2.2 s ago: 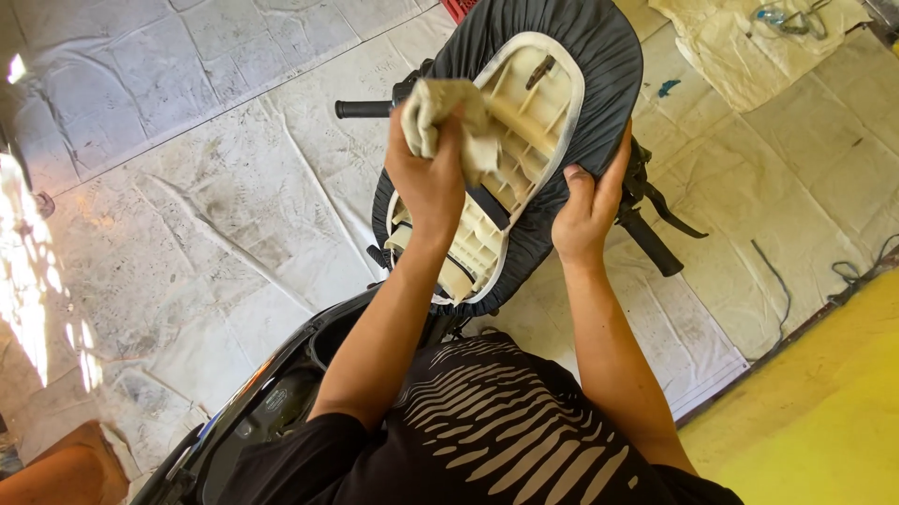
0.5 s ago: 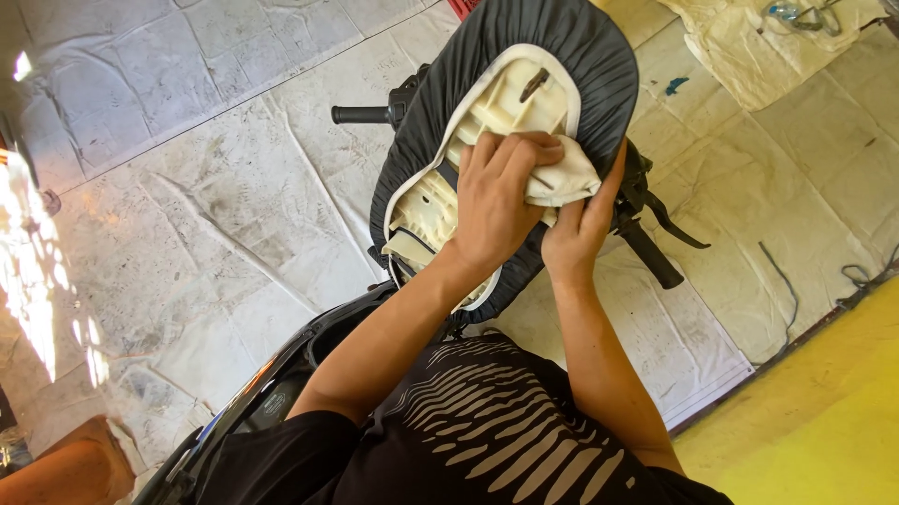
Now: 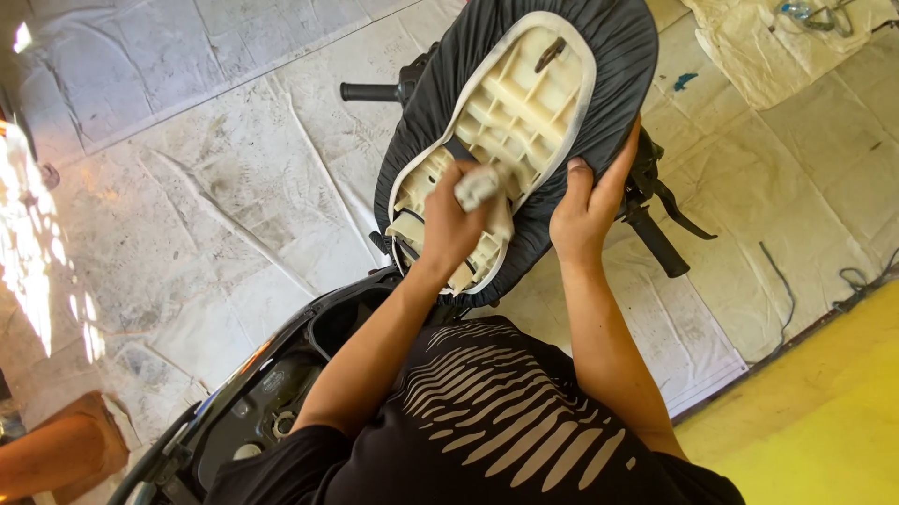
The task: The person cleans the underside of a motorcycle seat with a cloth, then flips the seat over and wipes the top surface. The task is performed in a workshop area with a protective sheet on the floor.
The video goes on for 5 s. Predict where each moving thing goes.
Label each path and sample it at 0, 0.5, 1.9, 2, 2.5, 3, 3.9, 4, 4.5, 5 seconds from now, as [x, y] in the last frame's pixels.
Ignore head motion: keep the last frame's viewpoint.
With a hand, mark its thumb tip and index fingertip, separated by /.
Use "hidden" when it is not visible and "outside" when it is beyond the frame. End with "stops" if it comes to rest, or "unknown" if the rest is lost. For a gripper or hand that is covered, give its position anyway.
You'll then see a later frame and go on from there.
off-white cleaning cloth: [482, 192] [510, 194] [492, 137] [503, 169] [504, 323] [500, 490] outside outside [401, 423] [385, 367]
black motorcycle seat: [508, 146] [512, 143] [503, 143] [515, 133] [568, 150] [383, 396] [289, 485] stops
left hand: [496, 196]/[488, 174] [503, 209]/[518, 158] [499, 190]/[516, 120] [514, 206]/[532, 156] [465, 308]/[473, 276] [478, 501]/[418, 491] outside outside [371, 423]/[378, 410] [404, 384]/[387, 360]
right hand: [580, 155]/[631, 103] [584, 158]/[637, 108] [566, 157]/[623, 104] [580, 148]/[624, 108] [629, 231]/[626, 163] [496, 468]/[464, 403] [438, 462]/[394, 457] [436, 460]/[395, 454] [399, 428]/[399, 411] [400, 338]/[385, 350]

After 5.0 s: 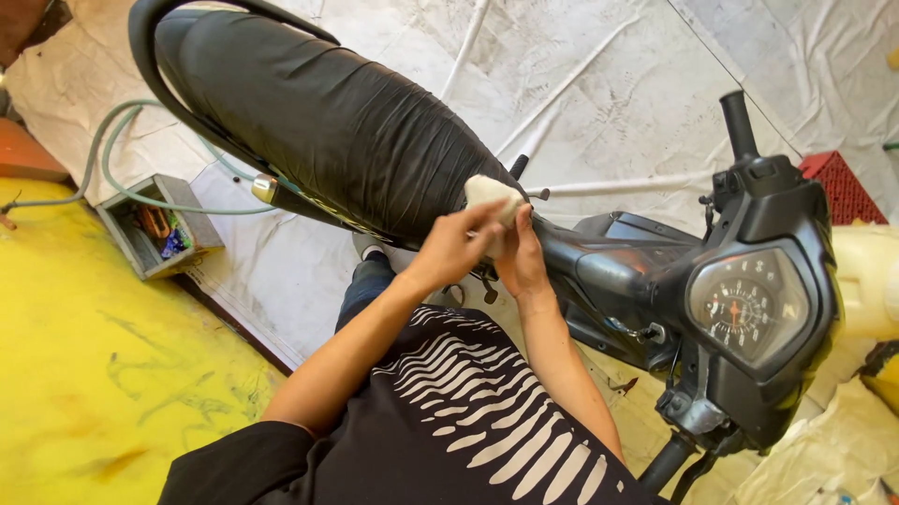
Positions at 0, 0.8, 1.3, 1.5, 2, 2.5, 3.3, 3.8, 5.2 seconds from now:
off-white cleaning cloth: [493, 202] [303, 80] [303, 146] [310, 139] [312, 145] [327, 147] [382, 176] [378, 177] [246, 136]
left hand: [499, 232]/[510, 203] [256, 160]/[245, 137] [252, 154]/[237, 127] [270, 157]/[258, 132] [294, 162]/[277, 135] [305, 146]/[283, 121] [293, 176]/[262, 167] [305, 188]/[276, 195] [315, 227]/[301, 226]
right hand: [524, 203]/[495, 192] [295, 79]/[302, 58] [330, 183]/[280, 154] [318, 168]/[292, 140] [319, 184]/[293, 153] [337, 184]/[312, 156] [406, 202]/[369, 191] [410, 197]/[368, 193] [276, 160]/[228, 146]

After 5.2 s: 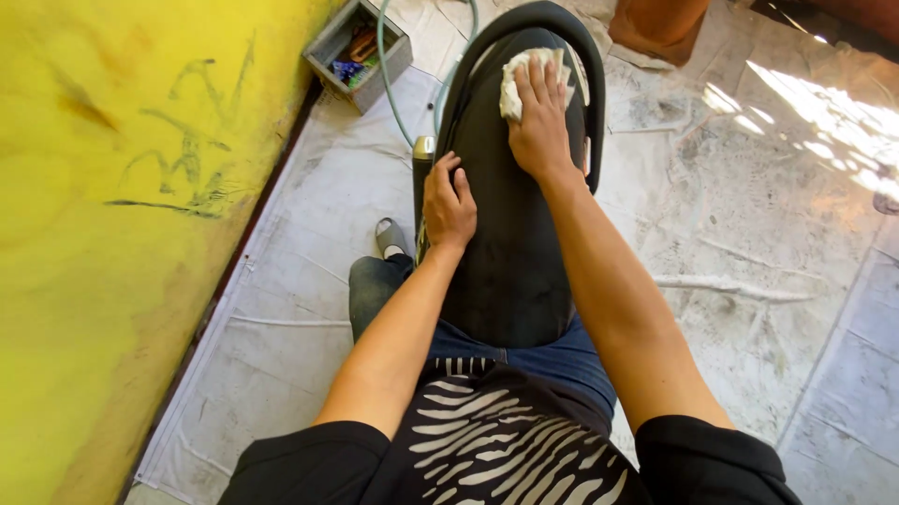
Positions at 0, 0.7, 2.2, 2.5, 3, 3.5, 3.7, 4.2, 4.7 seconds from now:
off-white cleaning cloth: [532, 81] [503, 215] [513, 267] [552, 135] [531, 252] [512, 123] [507, 184] [553, 138] [535, 214]
left hand: [461, 173]/[456, 158] [453, 165]/[454, 165] [476, 175]/[486, 155] [477, 173]/[487, 154] [476, 175]/[484, 156] [474, 169]/[486, 152] [469, 172]/[480, 159] stops
right hand: [513, 116]/[518, 66] [515, 238]/[490, 213] [513, 296]/[495, 264] [552, 177]/[538, 130] [529, 279]/[514, 250] [500, 160]/[490, 120] [496, 220]/[489, 181] [543, 164]/[546, 123] [536, 237]/[524, 209]

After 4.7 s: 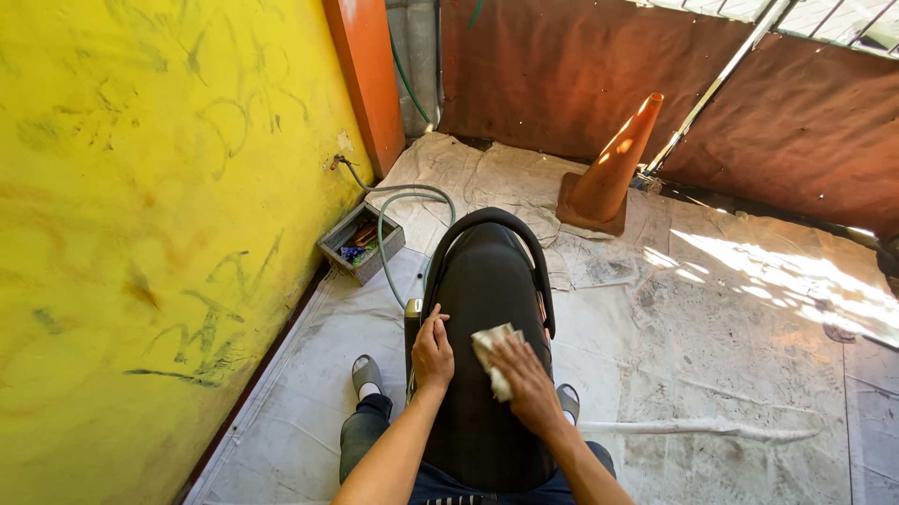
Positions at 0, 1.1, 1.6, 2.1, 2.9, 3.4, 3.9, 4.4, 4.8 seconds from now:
off-white cleaning cloth: [497, 356] [509, 300] [506, 375] [473, 338] [478, 331] [510, 333] [502, 376] [467, 354] [564, 339]
left hand: [439, 322]/[447, 320] [439, 323]/[450, 321] [439, 323]/[451, 321] [440, 324]/[450, 322] [443, 325]/[452, 323] [442, 327]/[452, 324] [468, 329]/[467, 320] [471, 344]/[459, 334] [430, 309]/[448, 304]
right hand: [502, 378]/[487, 353] [502, 316]/[503, 291] [511, 396]/[496, 371] [481, 364]/[457, 334] [484, 352]/[466, 318] [521, 350]/[501, 328] [517, 352]/[509, 362] [500, 356]/[511, 324] [569, 353]/[572, 338]

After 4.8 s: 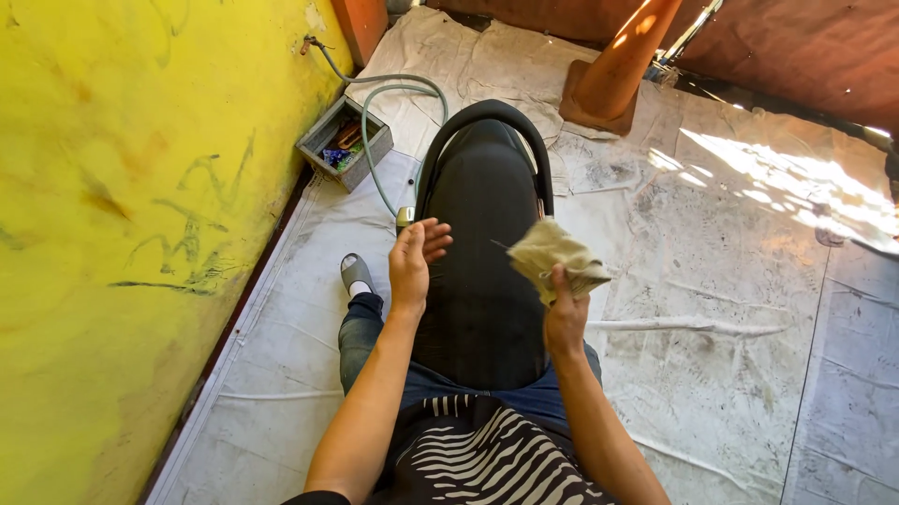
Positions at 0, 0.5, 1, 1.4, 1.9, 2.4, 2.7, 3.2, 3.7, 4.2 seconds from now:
off-white cleaning cloth: [556, 260] [497, 261] [477, 172] [495, 285] [499, 184] [512, 327] [500, 259] [474, 235] [521, 309] [476, 169]
left hand: [414, 226]/[434, 220] [451, 228]/[452, 212] [448, 229]/[442, 215] [441, 222]/[440, 210] [453, 219]/[441, 207] [452, 226]/[446, 212] [452, 230]/[448, 213] [443, 221]/[448, 215] [446, 220]/[452, 214] [446, 223]/[446, 220]
right hand: [560, 274]/[565, 259] [483, 282]/[483, 244] [464, 197]/[460, 164] [499, 318]/[480, 288] [492, 212]/[488, 175] [511, 352]/[493, 323] [498, 274]/[493, 244] [484, 250]/[464, 226] [529, 315]/[526, 282] [485, 187]/[481, 148]

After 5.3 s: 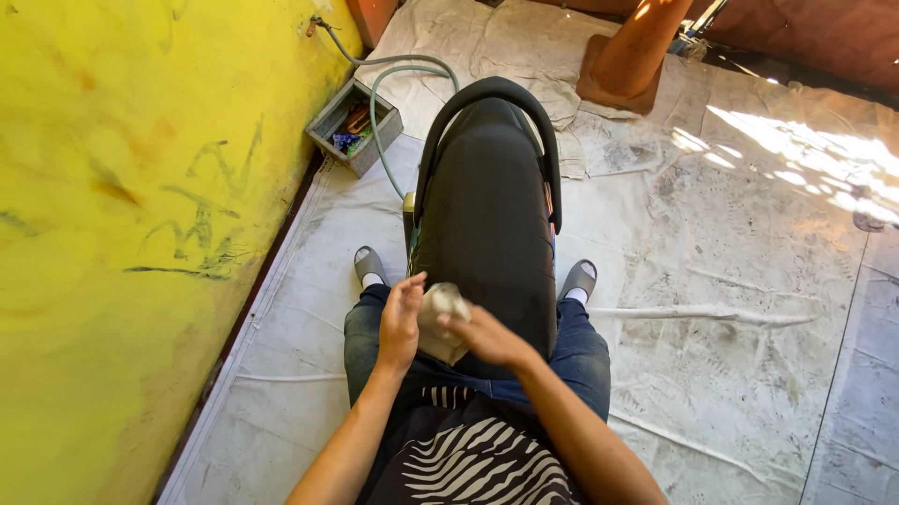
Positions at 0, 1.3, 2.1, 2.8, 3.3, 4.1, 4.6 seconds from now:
off-white cleaning cloth: [442, 320] [487, 224] [494, 284] [524, 287] [502, 174] [461, 209] [524, 99]
left hand: [420, 287]/[422, 275] [468, 241]/[470, 204] [489, 302]/[474, 283] [467, 222]/[456, 192] [471, 231]/[467, 204] [482, 251]/[431, 183] [465, 218]/[445, 191]
right hand: [440, 322]/[439, 331] [469, 243]/[472, 210] [488, 318]/[482, 277] [505, 296]/[519, 265] [505, 180]/[500, 149] [449, 214]/[451, 208] [517, 112]/[521, 88]

